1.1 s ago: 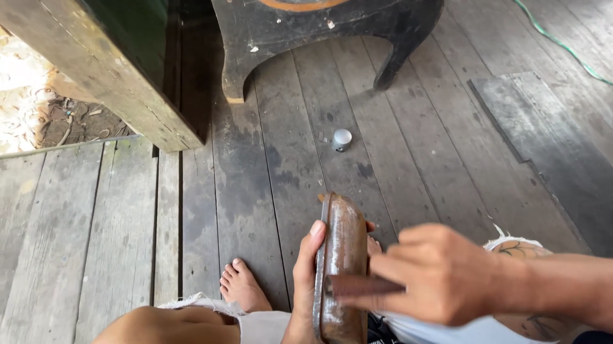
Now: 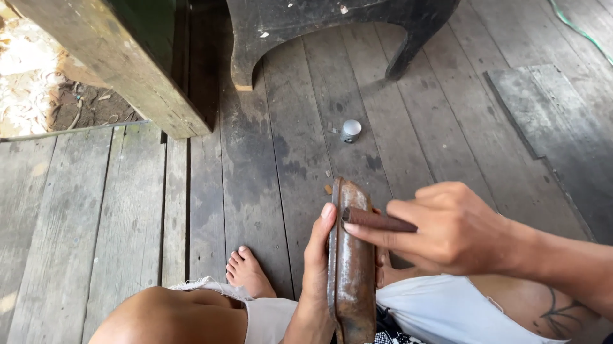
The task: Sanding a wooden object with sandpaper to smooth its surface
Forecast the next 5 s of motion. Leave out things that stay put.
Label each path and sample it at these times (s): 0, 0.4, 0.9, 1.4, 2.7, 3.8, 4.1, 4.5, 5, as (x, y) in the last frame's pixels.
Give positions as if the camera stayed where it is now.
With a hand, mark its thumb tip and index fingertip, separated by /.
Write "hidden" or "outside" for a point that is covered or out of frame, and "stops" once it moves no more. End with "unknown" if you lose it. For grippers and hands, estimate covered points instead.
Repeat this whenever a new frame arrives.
folded reddish-brown sandpaper: (377, 221) (384, 243) (379, 224) (377, 226) (370, 278) (375, 235) (378, 231) (373, 250) (375, 230)
left hand: (324, 206)/(380, 215) (332, 209)/(378, 214) (325, 205)/(377, 212) (323, 206)/(382, 215) (317, 210)/(372, 214) (317, 212)/(362, 203) (321, 219)/(368, 218) (322, 208)/(373, 215) (323, 205)/(373, 212)
right hand: (388, 237)/(353, 229) (384, 258)/(353, 249) (385, 238)/(354, 234) (383, 251)/(353, 235) (382, 285)/(351, 288) (380, 247)/(351, 244) (385, 247)/(357, 240) (375, 267)/(343, 256) (394, 256)/(352, 246)

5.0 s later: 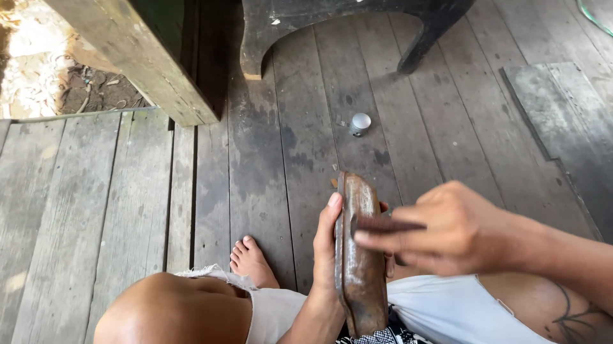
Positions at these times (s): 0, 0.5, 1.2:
folded reddish-brown sandpaper: (385, 225) (395, 229) (378, 206)
right hand: (404, 252)/(362, 241) (416, 263)/(365, 242) (399, 234)/(364, 209)

